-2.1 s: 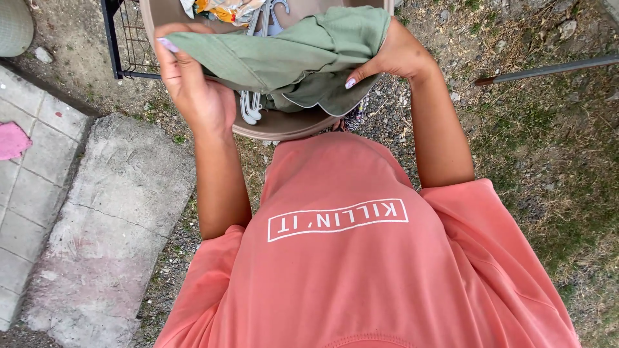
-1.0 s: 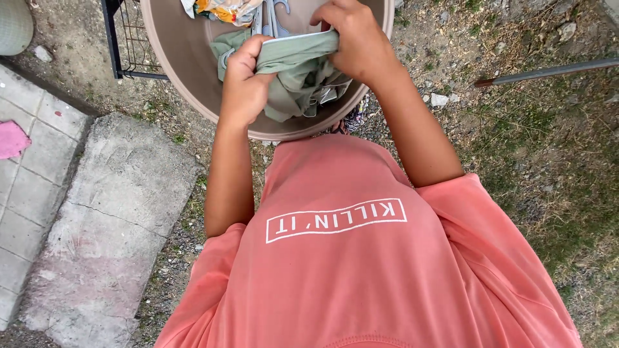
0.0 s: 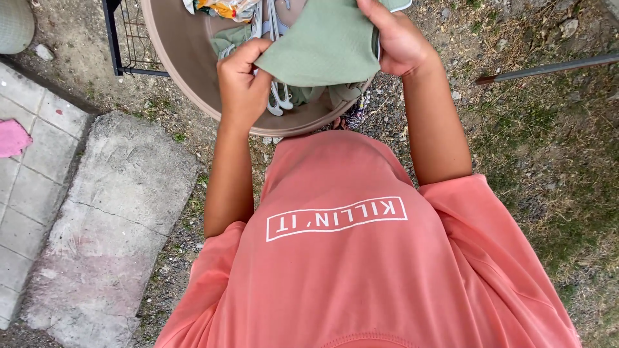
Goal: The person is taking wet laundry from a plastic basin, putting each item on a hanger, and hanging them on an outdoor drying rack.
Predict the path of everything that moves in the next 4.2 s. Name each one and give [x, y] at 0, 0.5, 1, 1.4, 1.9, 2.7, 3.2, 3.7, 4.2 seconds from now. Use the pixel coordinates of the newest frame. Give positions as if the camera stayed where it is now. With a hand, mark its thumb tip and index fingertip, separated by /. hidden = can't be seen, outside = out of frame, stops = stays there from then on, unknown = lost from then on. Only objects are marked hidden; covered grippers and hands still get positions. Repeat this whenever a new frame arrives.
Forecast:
green shirt with white piping: [324, 48] [315, 60] [318, 50] [317, 49] [258, 62] [316, 57] [312, 55] [345, 62] [322, 53]
left hand: [268, 62]/[279, 53] [239, 59]/[241, 36] [289, 69]/outside [275, 58]/[291, 46] [181, 47]/[182, 38] [305, 69]/[295, 33] [257, 60]/[263, 37] [318, 92]/[322, 63] [242, 48]/[254, 31]
right hand: [361, 3]/[342, 9] [356, 65]/[339, 47] [320, 30]/[315, 21] [317, 69]/[321, 21] [319, 58]/[322, 44] [305, 26]/[299, 37] [356, 43]/outside [356, 18]/outside [374, 46]/[382, 40]

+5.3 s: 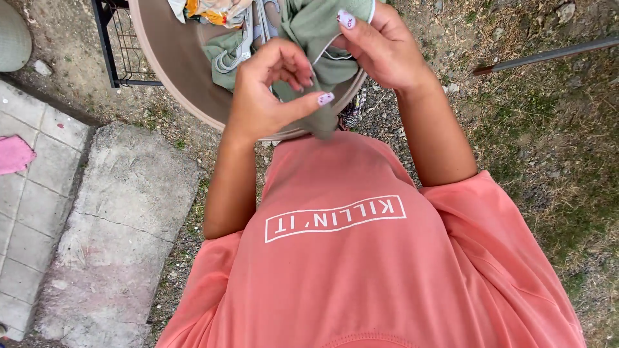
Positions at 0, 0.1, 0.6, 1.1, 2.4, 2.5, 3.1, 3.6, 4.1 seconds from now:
green shirt with white piping: [317, 48] [312, 35] [333, 36] [304, 53] [325, 60] [319, 65] [311, 63] [291, 45] [299, 25]
light grey plastic hanger: [248, 41] [248, 41] [248, 41] [248, 41] [248, 41] [248, 41] [248, 41] [248, 41] [237, 23]
left hand: [324, 89]/[299, 61] [329, 75]/[288, 34] [284, 39]/[280, 43] [248, 42]/[259, 36] [252, 59]/[255, 49] [246, 59]/[247, 49] [249, 88]/[256, 78] [252, 73]/[249, 73] [253, 68]/[244, 73]
right hand: [346, 24]/[331, 13] [363, 42]/[346, 27] [385, 13]/[421, 4] [428, 14]/[433, 20] [423, 18]/[412, 6] [410, 21]/[406, 10] [371, 50]/[370, 37] [351, 41]/[338, 42] [367, 11]/[360, 6]

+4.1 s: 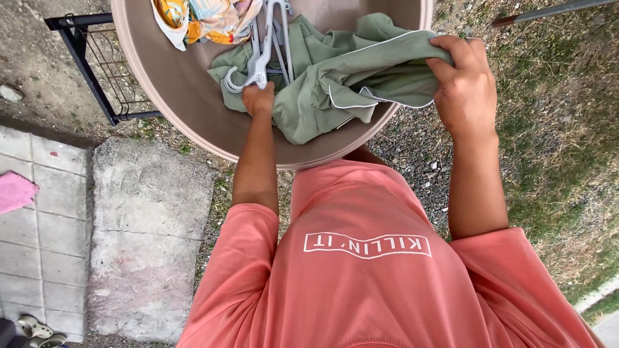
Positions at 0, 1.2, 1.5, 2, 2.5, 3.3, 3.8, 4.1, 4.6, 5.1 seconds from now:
green shirt with white piping: [353, 77] [399, 165] [407, 219] [409, 205] [409, 196] [440, 230] [415, 226] [435, 228] [432, 248] [359, 165]
light grey plastic hanger: [261, 60] [386, 255] outside outside [439, 294] [525, 332] [506, 331] outside outside [466, 280]
left hand: [270, 85]/[259, 90] [349, 169]/[346, 156] [373, 220]/[372, 208] [363, 185]/[362, 180] [294, 230]/[291, 215] [356, 253]/[353, 252] [312, 284]/[304, 254] [399, 265]/[365, 228] [392, 275]/[371, 241] [383, 175]/[382, 167]
right hand: [440, 62]/[431, 55] [411, 194]/[390, 193] [426, 204]/[421, 204] [478, 234]/[457, 213] [498, 141]/[517, 151] [561, 180]/[568, 176] [570, 147]/[548, 128] [539, 184]/[507, 156] [507, 208]/[514, 182] [394, 180]/[383, 171]

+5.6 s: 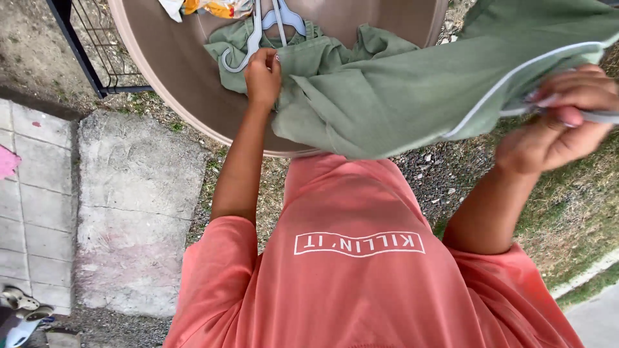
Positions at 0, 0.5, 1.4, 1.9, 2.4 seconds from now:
green shirt with white piping: [426, 87] [475, 98] [489, 119] hidden hidden
light grey plastic hanger: [561, 111] [588, 168] [594, 164] hidden hidden
light blue plastic hanger: [284, 17] [283, 3] [279, 8] [312, 36] [527, 220]
green shorts: [271, 48] [271, 48] [272, 36] [295, 43] [443, 169]
left hand: [273, 59]/[276, 54] [286, 29]/[267, 4] [264, 6]/outside [291, 42]/[286, 51] [558, 214]/[553, 224]
right hand: [573, 118]/[550, 99] outside/[610, 163] [602, 176]/[563, 159] unknown

